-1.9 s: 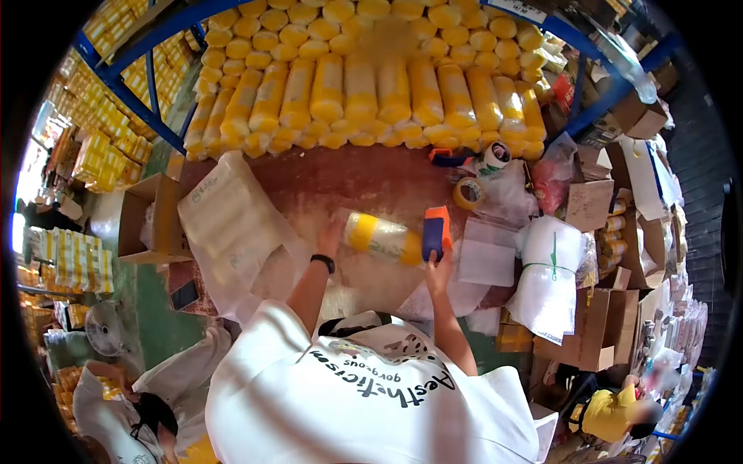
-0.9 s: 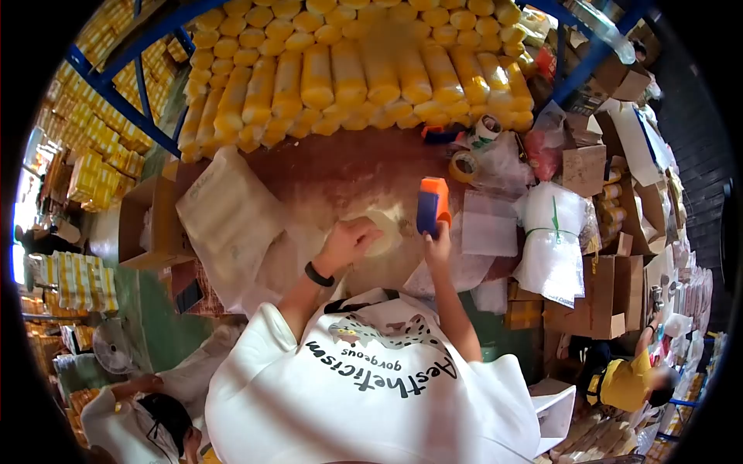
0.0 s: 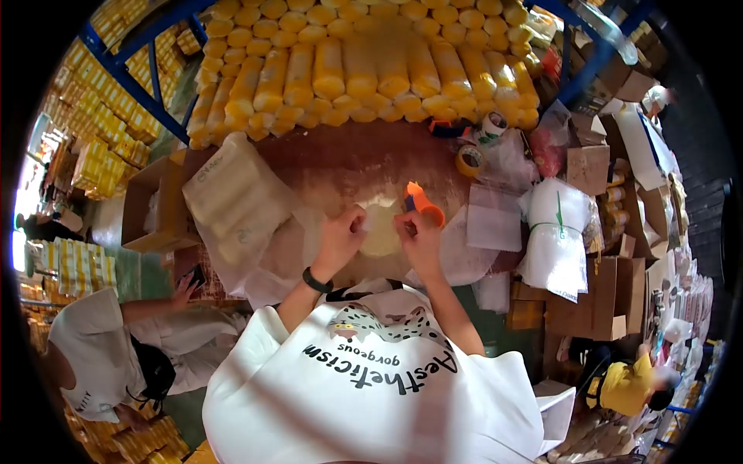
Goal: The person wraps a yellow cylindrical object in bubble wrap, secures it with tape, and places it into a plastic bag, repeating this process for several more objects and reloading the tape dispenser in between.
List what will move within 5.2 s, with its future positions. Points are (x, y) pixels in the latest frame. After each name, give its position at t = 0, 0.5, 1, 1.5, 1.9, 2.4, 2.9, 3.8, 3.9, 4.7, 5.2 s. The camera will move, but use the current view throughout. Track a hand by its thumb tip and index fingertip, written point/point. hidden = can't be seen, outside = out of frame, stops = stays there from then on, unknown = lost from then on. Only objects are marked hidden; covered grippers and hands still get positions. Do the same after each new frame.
bubble-wrapped cylinder with yellow tape: (378, 231) (384, 232) (382, 234) (368, 206) (372, 205) (374, 229) (363, 235) (368, 232) (366, 230) (344, 201) (335, 191)
orange and blue tape dispenser: (423, 205) (423, 205) (420, 207) (447, 186) (468, 219) (433, 247) (405, 252) (405, 270) (402, 267) (382, 252) (356, 225)
left hand: (364, 227)/(360, 219) (380, 230)/(382, 219) (385, 260)/(390, 241) (364, 198)/(365, 182) (364, 185)/(368, 171) (368, 249)/(376, 239) (376, 227)/(379, 226) (361, 217)/(350, 202) (353, 219)/(346, 198) (333, 205)/(350, 164) (347, 162)/(341, 153)
right hand: (397, 224)/(402, 223) (390, 237)/(400, 218) (428, 223)/(433, 212) (440, 206)/(442, 198) (476, 233)/(466, 228) (450, 258)/(449, 262) (419, 263)/(420, 259) (415, 277)/(416, 282) (413, 273)/(412, 280) (388, 255)/(393, 265) (361, 225)/(376, 243)

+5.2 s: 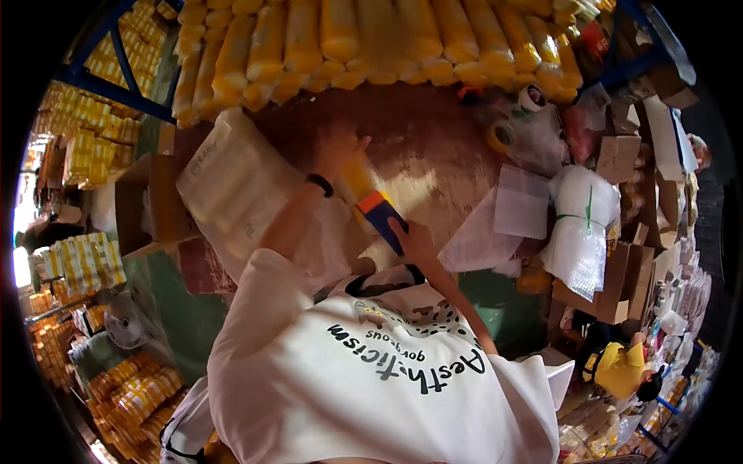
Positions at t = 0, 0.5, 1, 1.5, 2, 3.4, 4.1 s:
bubble-wrapped cylinder with yellow tape: (355, 176) (358, 179) (360, 185) (387, 203) (403, 229) (405, 227) (400, 238)
orange and blue tape dispenser: (383, 222) (389, 237) (398, 250) (443, 252) (443, 214) (428, 199) (427, 198)
left hand: (369, 143)/(360, 130) (375, 164)/(369, 157) (370, 178)/(382, 164) (397, 242)/(425, 208) (393, 232)/(377, 203) (431, 224)/(420, 214) (409, 236)/(421, 229)
right hand: (389, 221)/(403, 236) (393, 251)/(400, 252) (403, 263)/(413, 265) (454, 269)/(455, 268) (465, 214)/(457, 219) (456, 162)/(443, 167) (458, 162)/(444, 166)

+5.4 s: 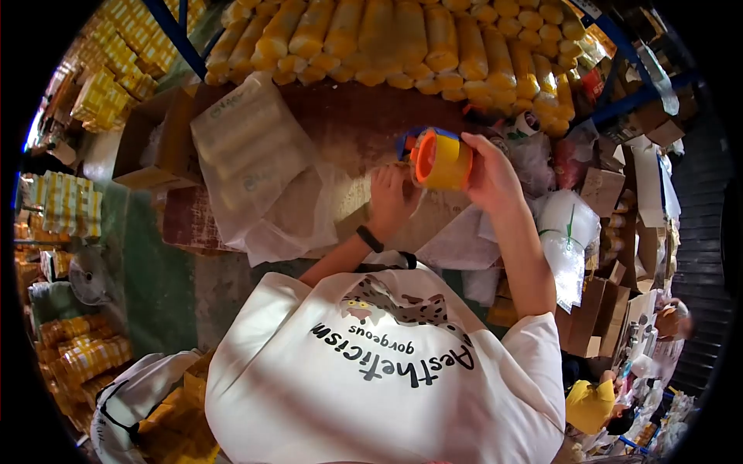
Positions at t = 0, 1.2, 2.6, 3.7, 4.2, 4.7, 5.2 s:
bubble-wrapped cylinder with yellow tape: (401, 191) (414, 183) (399, 186) (379, 142) (382, 152) (388, 149) (415, 171)
orange and blue tape dispenser: (437, 158) (428, 234) (393, 222) (401, 182) (408, 211) (405, 219) (440, 211)
left hand: (417, 186)/(409, 175) (411, 189)/(417, 176) (375, 186)/(421, 180) (374, 120)/(389, 113) (402, 143)/(398, 138) (394, 189)/(418, 182) (397, 183)/(435, 159)
right hand: (467, 133)/(458, 136) (446, 261)/(440, 259) (392, 239)/(396, 238) (401, 181)/(403, 201) (408, 213)/(410, 230) (404, 216)/(405, 234) (447, 216)/(444, 227)

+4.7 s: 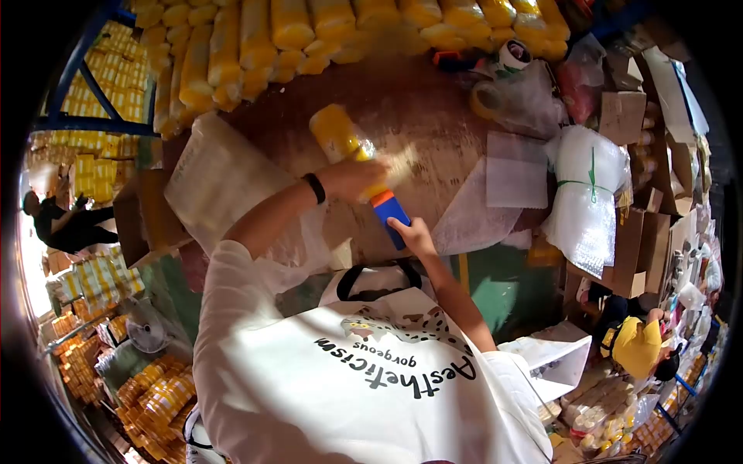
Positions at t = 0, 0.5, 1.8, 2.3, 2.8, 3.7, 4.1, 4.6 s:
bubble-wrapped cylinder with yellow tape: (348, 151) (373, 183) (323, 143) (319, 149) (315, 134) (307, 134) (148, 113) (173, 77)
orange and blue tape dispenser: (392, 218) (414, 218) (370, 181) (429, 164) (479, 209) (457, 188) (468, 185) (435, 175)
left hand: (370, 192)/(393, 176) (358, 203)/(394, 159) (321, 152)/(319, 99) (323, 138)/(317, 101) (298, 109)/(288, 97) (304, 127)/(290, 128) (140, 115)/(124, 110) (170, 81)/(165, 75)
right hand: (389, 219)/(399, 232) (422, 228)/(428, 231) (365, 181)/(379, 187) (434, 146)/(430, 161) (497, 201)/(490, 206) (471, 180)/(462, 185) (479, 175)/(474, 181) (433, 170)/(433, 177)

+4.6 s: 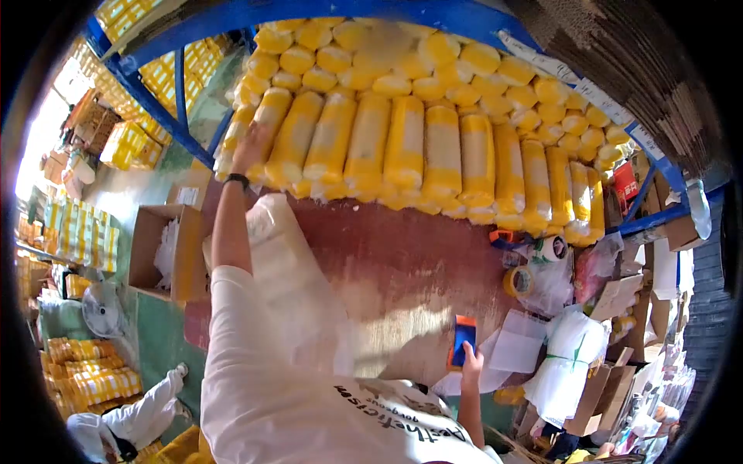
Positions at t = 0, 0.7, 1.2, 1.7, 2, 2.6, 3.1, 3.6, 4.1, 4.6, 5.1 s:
orange and blue tape dispenser: (463, 342) (462, 303) stops
pale yellow printed cylinder: hidden hidden (293, 326) (327, 350) (311, 345) (324, 369) (366, 349) (518, 425) (507, 462) (504, 456) (495, 449)
clear bubble wrap pouch: (478, 371) (478, 371) (473, 370) (463, 383) (454, 383) (453, 384) (453, 384) (453, 384) (465, 376) (394, 338) (393, 318)
left hand: (259, 134)/(256, 122) (340, 372)/(340, 358) (302, 336)/(297, 324) (333, 371)/(316, 335) (313, 381)/(292, 349) (315, 389)/(298, 372) (370, 370)/(379, 346) (408, 358)/(402, 335) (414, 338)/(416, 325) (377, 326)/(376, 320) (396, 347)/(401, 333)
right hand: (467, 342)/(463, 345) (455, 369)/(461, 359) (458, 378)/(463, 377) (450, 377)/(445, 373) (445, 378)/(447, 374) (365, 390)/(367, 370) (348, 351)/(369, 321) (544, 431)/(541, 400) outside/(531, 444) (523, 461)/(523, 435) (517, 451)/(508, 428)

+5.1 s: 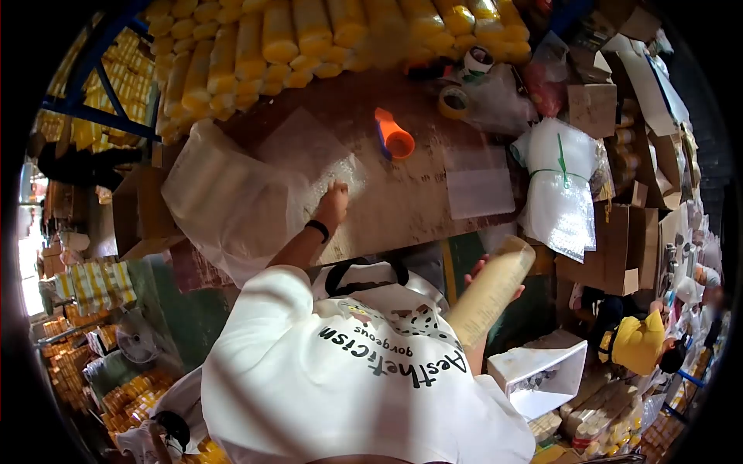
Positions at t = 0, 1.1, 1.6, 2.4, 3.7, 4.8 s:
pale yellow printed cylinder: (491, 291) (390, 253) (387, 257) (382, 255) (356, 186) (337, 199)
clear bubble wrap pouch: (311, 162) (320, 203) (340, 178) (339, 241) (350, 190) (333, 219)
left hand: (345, 205)/(343, 187) (353, 199)/(353, 197) (367, 225)/(366, 221) (348, 238)/(351, 240) (348, 233)/(353, 217) (318, 214)/(326, 209)
right hand: (525, 290)/(497, 255) (400, 230)/(382, 234) (397, 214)/(373, 221) (401, 250)/(390, 247) (390, 148)/(379, 126) (384, 224)/(370, 203)

